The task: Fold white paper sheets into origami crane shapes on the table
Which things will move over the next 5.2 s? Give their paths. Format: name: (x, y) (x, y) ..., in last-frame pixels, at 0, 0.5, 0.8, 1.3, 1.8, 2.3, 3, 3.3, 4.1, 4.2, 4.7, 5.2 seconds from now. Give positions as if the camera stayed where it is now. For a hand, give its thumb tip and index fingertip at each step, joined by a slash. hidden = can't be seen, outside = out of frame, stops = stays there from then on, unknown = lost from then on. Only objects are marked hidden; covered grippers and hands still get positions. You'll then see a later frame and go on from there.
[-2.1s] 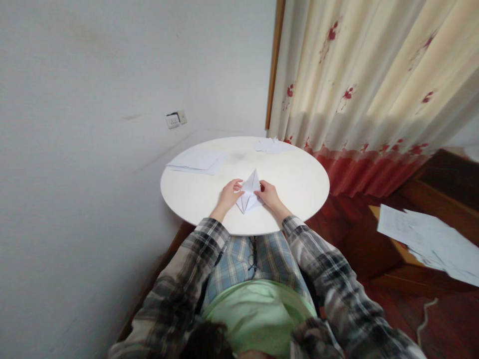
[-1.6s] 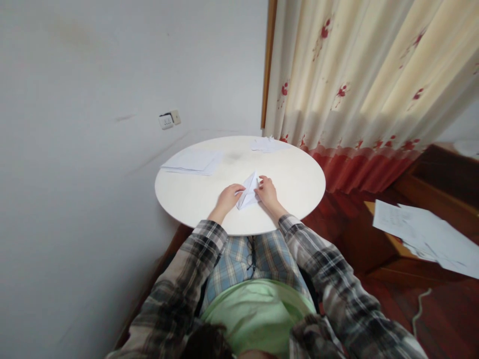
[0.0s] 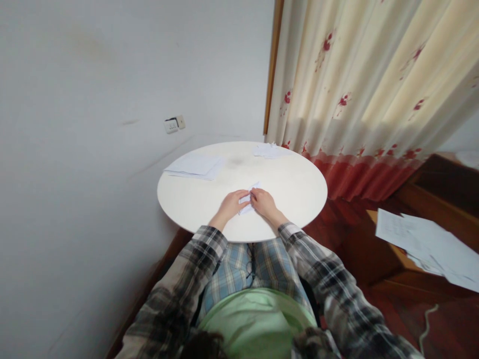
partly folded white origami paper: (249, 199) (249, 200) (249, 201) (252, 201) (252, 201) (253, 199) (253, 197) (253, 197) (242, 182) (242, 180) (248, 190) (245, 194)
left hand: (250, 202)/(252, 195) (248, 198)/(252, 198) (247, 200)/(251, 196) (250, 203)/(253, 197) (250, 202)/(252, 198) (251, 203)/(253, 197) (245, 200)/(251, 197) (249, 202)/(251, 197) (232, 190)/(237, 183) (234, 189)/(237, 182) (239, 187)/(246, 190) (243, 199)/(243, 188)
right hand: (252, 196)/(250, 194) (253, 197)/(249, 196) (253, 198)/(249, 194) (254, 196)/(254, 198) (252, 195)/(255, 191) (258, 192)/(264, 192) (263, 193)/(267, 193) (263, 193)/(267, 193) (268, 188)/(268, 184) (265, 188)/(266, 183) (257, 192)/(259, 184) (260, 190)/(257, 189)

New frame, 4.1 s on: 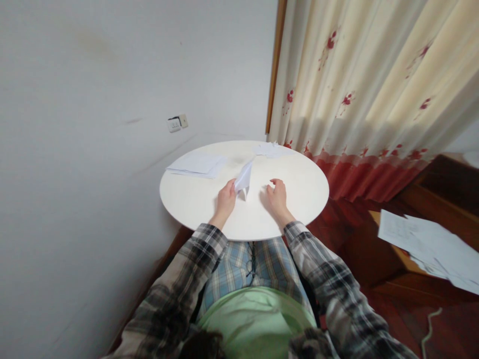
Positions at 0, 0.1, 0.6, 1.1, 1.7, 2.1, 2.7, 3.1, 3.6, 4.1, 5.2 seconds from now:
partly folded white origami paper: (244, 179) (244, 177) (250, 188) (247, 192) (253, 195) (252, 197) (255, 199) (256, 196) (254, 195) stops
left hand: (235, 187)/(239, 180) (236, 186)/(239, 180) (241, 184)/(248, 188) (245, 196)/(245, 186) (244, 200)/(250, 190) (250, 198)/(250, 190) (244, 200)/(251, 195) (245, 200)/(251, 196) (247, 200)/(251, 197) (239, 190)/(238, 188) (251, 200)/(256, 196)
right hand: (271, 186)/(271, 182) (267, 186)/(268, 181) (260, 189)/(262, 181) (262, 188)/(260, 187) (268, 184)/(263, 196) (263, 189)/(262, 192) (266, 186)/(263, 183) (265, 189)/(261, 188) (261, 188)/(258, 190) (257, 192)/(253, 196) (259, 190)/(258, 189)

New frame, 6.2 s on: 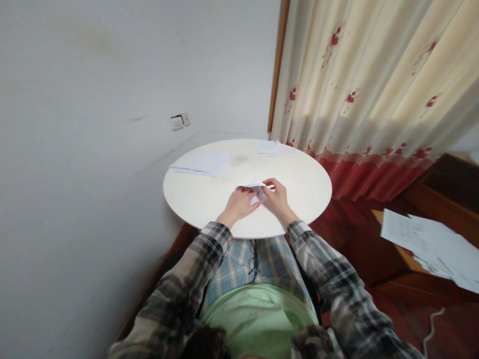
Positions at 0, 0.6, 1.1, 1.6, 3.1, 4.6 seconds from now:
left hand: (261, 203)/(258, 195) (258, 201)/(258, 191) (256, 197)/(257, 189) (250, 197)/(255, 190) (259, 198)/(258, 197) (256, 204)/(257, 197)
right hand: (265, 187)/(264, 184) (266, 189)/(265, 189) (264, 188)/(264, 189) (267, 186)/(266, 187) (261, 194)/(264, 192) (259, 197)/(261, 187)

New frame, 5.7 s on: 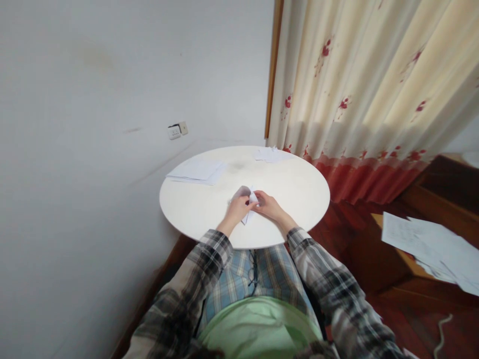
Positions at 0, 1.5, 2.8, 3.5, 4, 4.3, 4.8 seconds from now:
left hand: (256, 202)/(252, 206) (255, 203)/(255, 203) (257, 204)/(257, 198) (250, 194)/(249, 190) (248, 201)/(245, 197) stops
right hand: (252, 207)/(252, 194) (256, 206)/(251, 196) (256, 203)/(255, 204) (254, 199)/(256, 206) (260, 196)/(262, 203) stops

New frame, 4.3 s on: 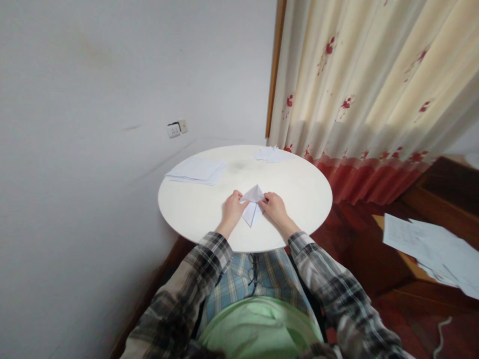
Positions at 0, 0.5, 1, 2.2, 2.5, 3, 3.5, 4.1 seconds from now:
partly folded white origami paper: (252, 203) (252, 201) (253, 201) (257, 202) (258, 204) (266, 201) (267, 200) (260, 205)
left hand: (247, 202)/(243, 198) (248, 202)/(244, 200) (246, 202)/(244, 202) (251, 202)/(257, 201) (254, 204)/(259, 203) (259, 212)/(262, 204) (257, 206)/(256, 204) (255, 206)/(257, 200)
right hand: (259, 201)/(263, 204) (260, 200)/(262, 203) (259, 200)/(262, 204) (259, 202)/(263, 203) (260, 202)/(264, 201) (271, 197)/(272, 197) (271, 197)/(271, 196) (261, 202)/(260, 201)

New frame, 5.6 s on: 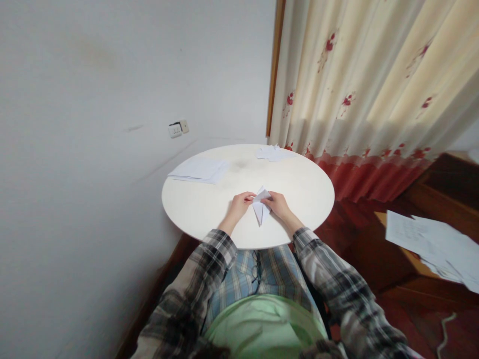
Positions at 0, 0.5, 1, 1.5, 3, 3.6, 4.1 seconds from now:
left hand: (255, 201)/(258, 198) (258, 201)/(252, 207) (257, 197)/(260, 198) (256, 200)/(257, 200) (249, 199)/(251, 193) (255, 202)/(259, 200) (261, 203)/(259, 202)

